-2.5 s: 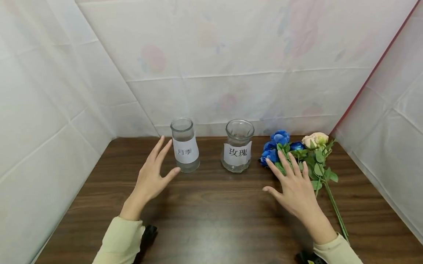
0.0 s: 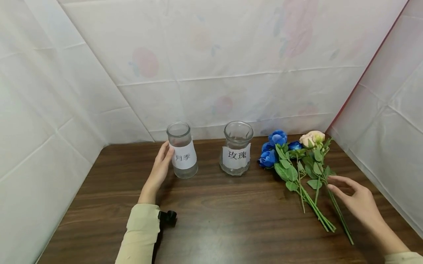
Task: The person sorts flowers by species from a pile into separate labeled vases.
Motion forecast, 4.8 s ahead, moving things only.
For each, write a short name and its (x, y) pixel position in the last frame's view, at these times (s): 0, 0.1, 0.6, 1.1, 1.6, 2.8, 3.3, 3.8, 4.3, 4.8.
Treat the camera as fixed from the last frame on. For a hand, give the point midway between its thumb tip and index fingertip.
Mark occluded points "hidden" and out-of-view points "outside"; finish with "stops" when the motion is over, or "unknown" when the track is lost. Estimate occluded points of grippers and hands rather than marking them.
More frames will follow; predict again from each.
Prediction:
small peach rosebud with dark leaves: (319, 169) (319, 169) (319, 169) (320, 169) (326, 168) (285, 136) (254, 116) (233, 91) (206, 103) (198, 109)
right hand: (326, 181) (327, 182) (325, 185) (325, 186) (329, 183) (261, 153) (228, 127) (209, 103) (186, 119) (182, 122)

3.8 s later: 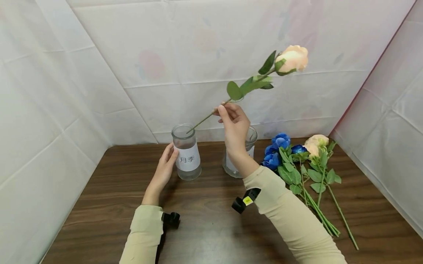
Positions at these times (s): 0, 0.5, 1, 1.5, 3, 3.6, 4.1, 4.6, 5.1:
small peach rosebud with dark leaves: (238, 94) (211, 106) (202, 112) (199, 117) (194, 128) stops
right hand: (214, 106) (191, 121) (187, 124) (188, 128) (296, 165) (318, 176) (321, 183) stops

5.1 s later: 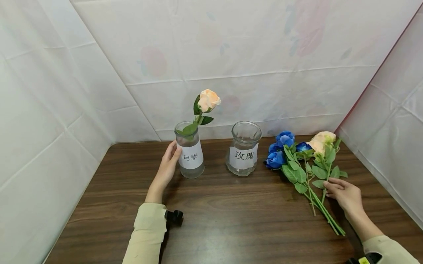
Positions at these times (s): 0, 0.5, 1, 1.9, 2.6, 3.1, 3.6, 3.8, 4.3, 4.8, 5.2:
peach rose with loose petals: (330, 166) (334, 161) (343, 150) (316, 122) (263, 108) (257, 103) (228, 98) (227, 99) (218, 95) (223, 100) (217, 104)
right hand: (323, 181) (330, 180) (330, 174) (293, 158) (237, 140) (209, 122) (197, 121) (196, 118) (194, 113) (201, 111) (195, 120)

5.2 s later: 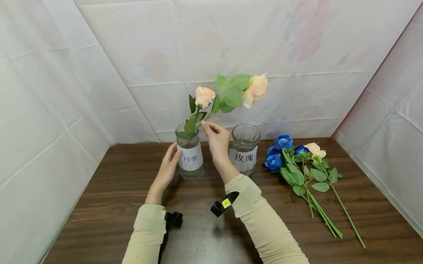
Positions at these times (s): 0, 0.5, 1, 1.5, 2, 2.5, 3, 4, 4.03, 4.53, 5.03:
peach rose with loose petals: (219, 106) (212, 108) stops
large peach rose with long stem: (330, 183) (330, 183) (330, 183) (330, 183) (330, 183) (330, 183) (330, 183) (329, 183) (329, 182) (339, 181) hidden
right hand: (196, 121) (194, 129) (206, 143) (233, 160) (280, 166) (322, 176) (336, 184) (331, 191) (331, 191) (336, 186) unknown

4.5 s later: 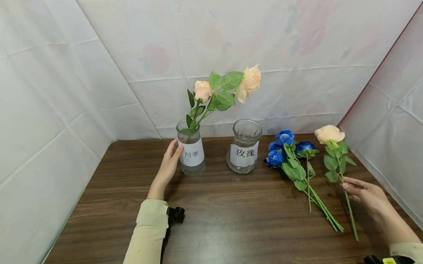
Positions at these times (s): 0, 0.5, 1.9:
large peach rose with long stem: (341, 176) hidden (280, 116)

